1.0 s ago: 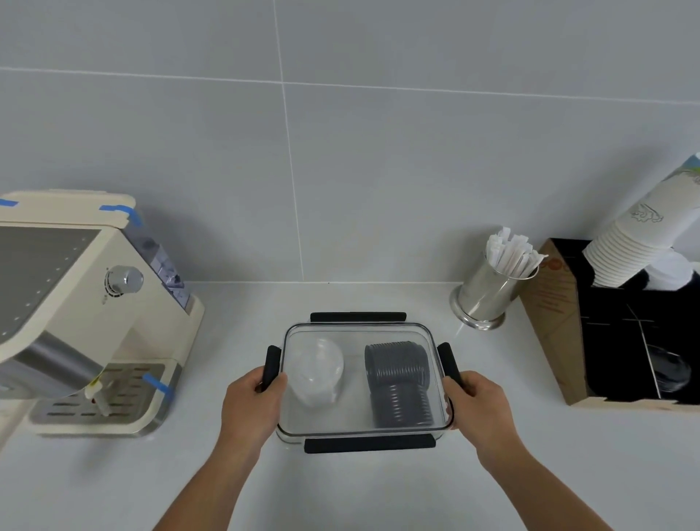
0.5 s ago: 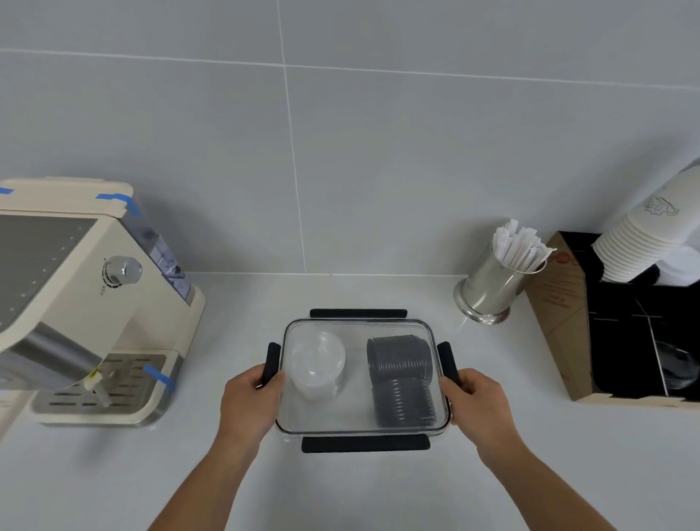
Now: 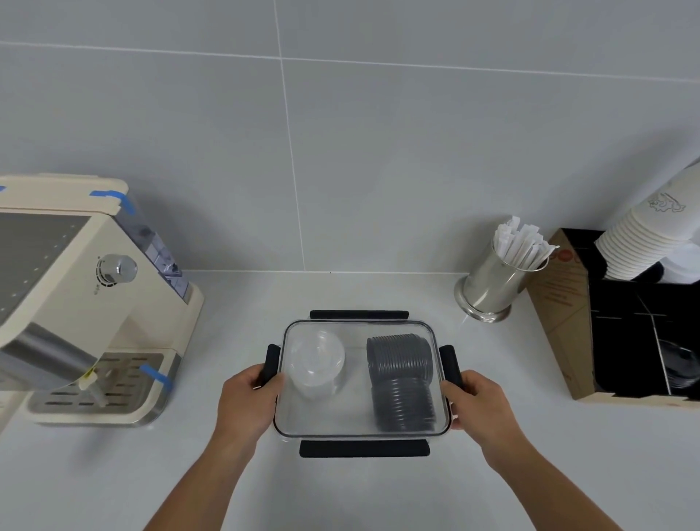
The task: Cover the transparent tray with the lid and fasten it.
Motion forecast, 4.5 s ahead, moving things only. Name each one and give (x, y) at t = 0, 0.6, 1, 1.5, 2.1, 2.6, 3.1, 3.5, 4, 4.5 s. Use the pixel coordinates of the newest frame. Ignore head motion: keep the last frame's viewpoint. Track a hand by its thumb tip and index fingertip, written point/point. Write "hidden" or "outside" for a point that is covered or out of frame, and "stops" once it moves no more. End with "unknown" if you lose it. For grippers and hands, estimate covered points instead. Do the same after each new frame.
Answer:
left hand: (283, 377)/(287, 381) (286, 375)/(260, 346) (285, 377)/(279, 359) (282, 375)/(283, 362) (317, 401)/(318, 375) (336, 449)/(338, 399) (334, 447)/(340, 404) (335, 445)/(340, 402) (297, 394)/(279, 358) (282, 377)/(283, 353)
right hand: (441, 387)/(441, 394) (442, 383)/(457, 356) (443, 386)/(438, 372) (443, 388)/(431, 377) (423, 362)/(421, 338) (392, 332)/(388, 312) (386, 317)/(381, 320) (386, 317)/(380, 320) (429, 364)/(427, 341) (431, 370)/(424, 354)

